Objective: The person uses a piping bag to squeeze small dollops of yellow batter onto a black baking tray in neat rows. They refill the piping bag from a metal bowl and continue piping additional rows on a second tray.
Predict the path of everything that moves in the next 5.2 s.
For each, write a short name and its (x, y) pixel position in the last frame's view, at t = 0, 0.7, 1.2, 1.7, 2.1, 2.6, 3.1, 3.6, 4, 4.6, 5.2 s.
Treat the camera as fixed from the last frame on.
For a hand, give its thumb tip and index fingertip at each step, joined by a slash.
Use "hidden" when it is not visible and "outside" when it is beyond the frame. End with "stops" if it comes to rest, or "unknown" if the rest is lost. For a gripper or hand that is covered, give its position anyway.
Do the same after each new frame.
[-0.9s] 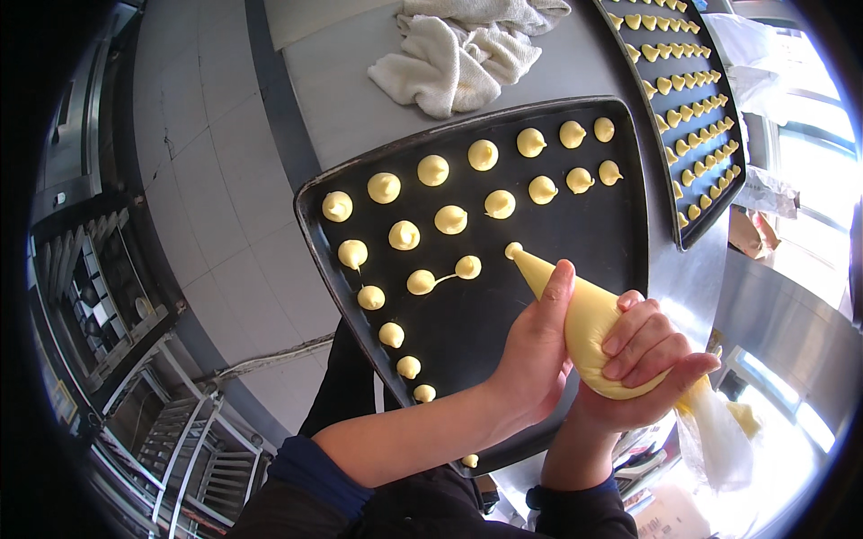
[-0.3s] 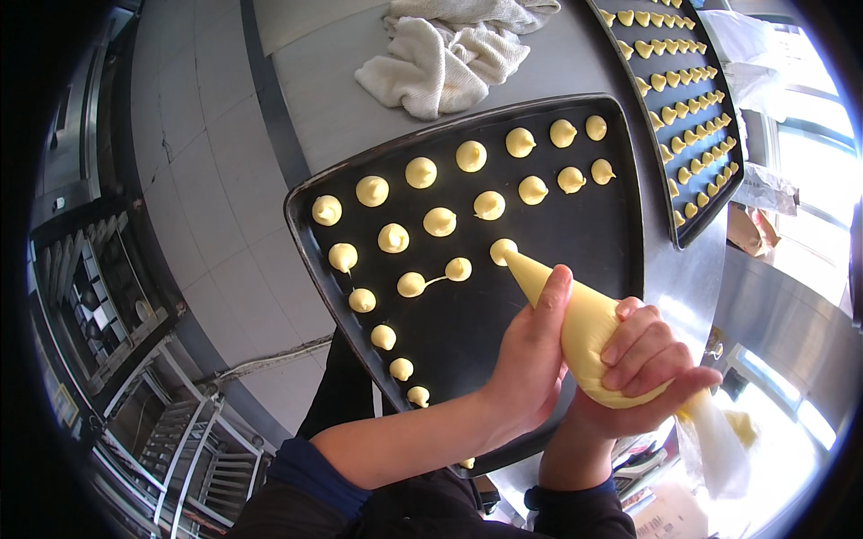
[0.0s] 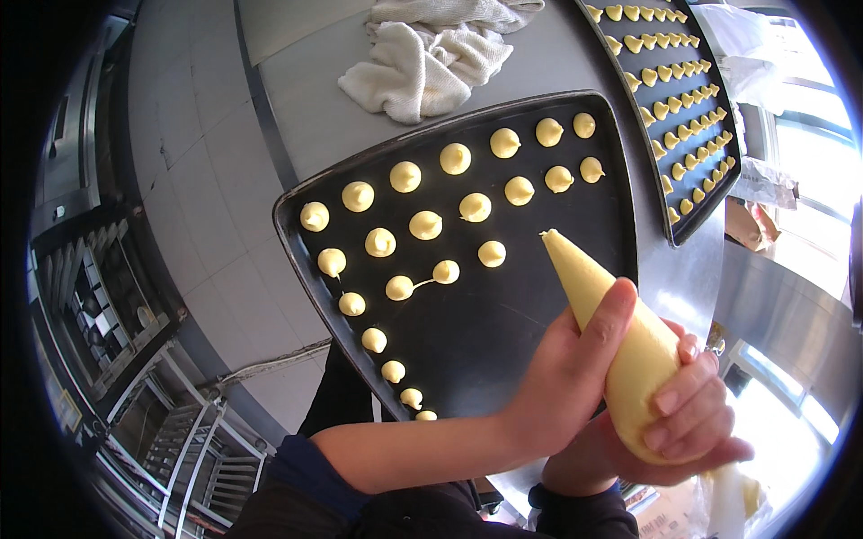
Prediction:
piping bag of yellow batter: (628, 348) (617, 311) (668, 330) (643, 292) (647, 294) (684, 289) (669, 276) (700, 311) (554, 443) (478, 397) (481, 419)
left hand: (601, 282)/(641, 306) (579, 250)/(612, 277) (660, 272)/(680, 302) (613, 237)/(633, 262) (616, 239)/(635, 264) (662, 231)/(676, 263) (641, 226)/(660, 252) (680, 244)/(691, 272) (527, 383)/(585, 399) (441, 342)/(504, 357) (446, 359)/(506, 374)
right hand: (748, 426)/(664, 447) (735, 347)/(657, 365) (770, 413)/(707, 428) (749, 326)/(685, 341) (754, 330)/(689, 343) (779, 342)/(721, 351) (767, 305)/(709, 324) (766, 412)/(769, 315) (659, 527)/(570, 505) (580, 445)/(497, 455) (607, 491)/(506, 487)

